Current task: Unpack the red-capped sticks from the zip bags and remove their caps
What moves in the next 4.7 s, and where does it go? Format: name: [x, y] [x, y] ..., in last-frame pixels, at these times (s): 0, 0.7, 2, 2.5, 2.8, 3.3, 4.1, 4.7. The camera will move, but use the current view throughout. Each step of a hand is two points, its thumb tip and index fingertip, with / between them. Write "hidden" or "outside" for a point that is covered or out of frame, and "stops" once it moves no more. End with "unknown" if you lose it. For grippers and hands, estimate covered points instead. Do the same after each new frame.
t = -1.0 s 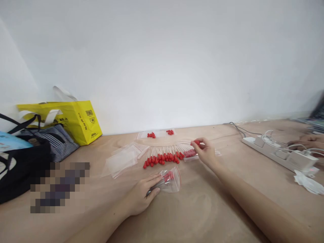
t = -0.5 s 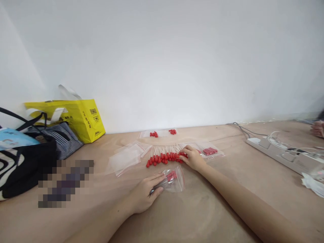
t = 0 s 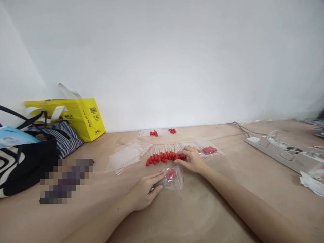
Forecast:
clear zip bag: [170, 180] [170, 180] [173, 181] [167, 181] [148, 168] [131, 157] [130, 158] [123, 158]
clear zip bag: [193, 147] [193, 147] [193, 147] [193, 147] [193, 147] [193, 147] [195, 152] [203, 142]
bunch of red-capped sticks: [169, 176] [169, 176] [191, 168] [200, 145] [188, 149] [189, 154] stops
left hand: [162, 187]/[167, 174] [162, 187]/[167, 175] [161, 185]/[165, 173] [156, 181]/[153, 166] [139, 162]/[137, 157] [122, 156]/[118, 151] [136, 163]/[135, 157] [124, 160]/[129, 155]
right hand: [177, 160]/[177, 156] [179, 178]/[178, 179] [195, 170]/[194, 164] [200, 148]/[201, 146] [188, 151]/[184, 149] [197, 152]/[193, 149] [196, 149]/[200, 154] [210, 140]/[209, 145]

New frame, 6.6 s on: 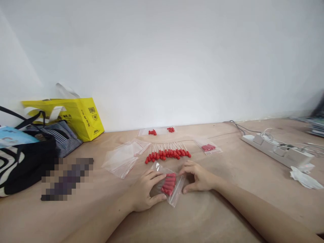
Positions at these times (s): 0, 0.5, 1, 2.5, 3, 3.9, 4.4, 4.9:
left hand: [165, 199]/[168, 176] [167, 191]/[170, 175] [176, 176]/[181, 177] [173, 179]/[176, 182] [173, 181]/[175, 183] [174, 181]/[176, 182] [172, 180]/[174, 184] [172, 179]/[173, 181]
right hand: [185, 193]/[180, 177] [178, 177]/[178, 179] [179, 176]/[185, 180] [180, 179]/[183, 184] [179, 180]/[181, 184] [180, 181]/[183, 186] [178, 181]/[181, 185] [178, 179]/[177, 184]

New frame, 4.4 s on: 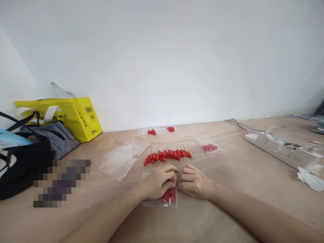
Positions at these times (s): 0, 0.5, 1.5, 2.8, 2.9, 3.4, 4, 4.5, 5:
clear zip bag: [164, 194] [164, 193] [166, 187] [167, 185] stops
left hand: [172, 184]/[174, 187] [172, 182]/[173, 185] [165, 189]/[170, 173] [163, 195]/[168, 172] [163, 194]/[168, 173] [162, 192]/[166, 172] stops
right hand: [178, 185]/[181, 189] [178, 183]/[178, 187] [184, 185]/[179, 187] [175, 180]/[165, 177] [176, 180]/[166, 178] [175, 188]/[173, 181] [172, 192]/[172, 184] [174, 192]/[175, 185] [178, 192]/[176, 185]

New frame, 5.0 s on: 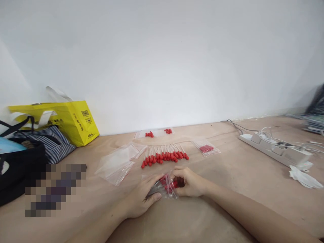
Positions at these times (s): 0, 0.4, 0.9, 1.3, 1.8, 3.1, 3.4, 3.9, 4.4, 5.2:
bunch of red-capped sticks: [174, 183] [176, 182] [183, 174] [198, 145] [191, 150] [190, 155] stops
bunch of red-capped sticks: hidden [164, 180] [164, 179] [165, 180] [165, 179] [164, 181] [166, 181] [166, 182] [168, 185] [191, 162]
right hand: [175, 194]/[173, 187] [174, 192]/[173, 187] [188, 178]/[186, 173] [200, 146]/[201, 147] [188, 152]/[190, 153] [171, 184]/[168, 180] [169, 184]/[172, 182] [170, 186]/[167, 179] [171, 194]/[169, 178] [194, 163]/[195, 160]

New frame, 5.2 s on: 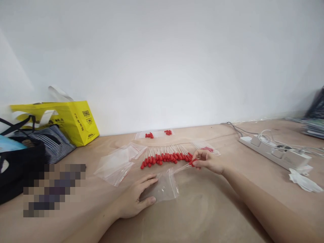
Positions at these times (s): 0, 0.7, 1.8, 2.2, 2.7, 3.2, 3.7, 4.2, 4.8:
clear zip bag: [163, 188] [154, 193] [107, 173] [103, 175] stops
clear zip bag: [207, 148] [207, 148] [183, 170] [168, 185] [154, 195] stops
bunch of red-capped sticks: [191, 164] [188, 154] [190, 157] stops
left hand: [154, 201]/[159, 180] [149, 190]/[146, 185] [121, 165]/[118, 159] [133, 166]/[133, 161] [160, 207]/[163, 179] [163, 179]/[171, 181] [166, 178]/[168, 184] [163, 176]/[165, 182] [165, 178]/[167, 184]
right hand: [194, 165]/[195, 162] [186, 155]/[183, 153] unknown

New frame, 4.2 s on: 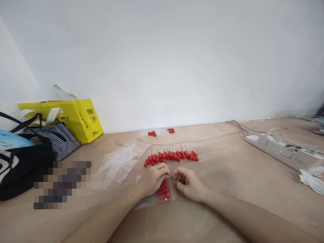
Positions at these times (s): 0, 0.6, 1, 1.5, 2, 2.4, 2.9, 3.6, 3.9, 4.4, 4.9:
clear zip bag: [158, 192] [159, 192] [160, 194] [158, 193] [167, 191] [165, 185] stops
bunch of red-capped sticks: hidden hidden hidden hidden hidden hidden [173, 179] [175, 178] [181, 174] [208, 145] [202, 150]
left hand: [166, 173]/[168, 180] [168, 176]/[170, 181] [169, 178]/[168, 185] [163, 176]/[169, 184] [166, 203]/[168, 178] [161, 194]/[166, 176] [162, 192]/[166, 177] [162, 191]/[167, 182] stops
right hand: [179, 185]/[173, 181] [176, 181]/[175, 185] [175, 182]/[175, 186] [176, 181]/[176, 187] [185, 185]/[179, 189] [177, 178]/[168, 175] [173, 190]/[172, 178] [176, 186]/[173, 180] [182, 181]/[181, 175] [204, 144]/[207, 145] [196, 150]/[199, 151]

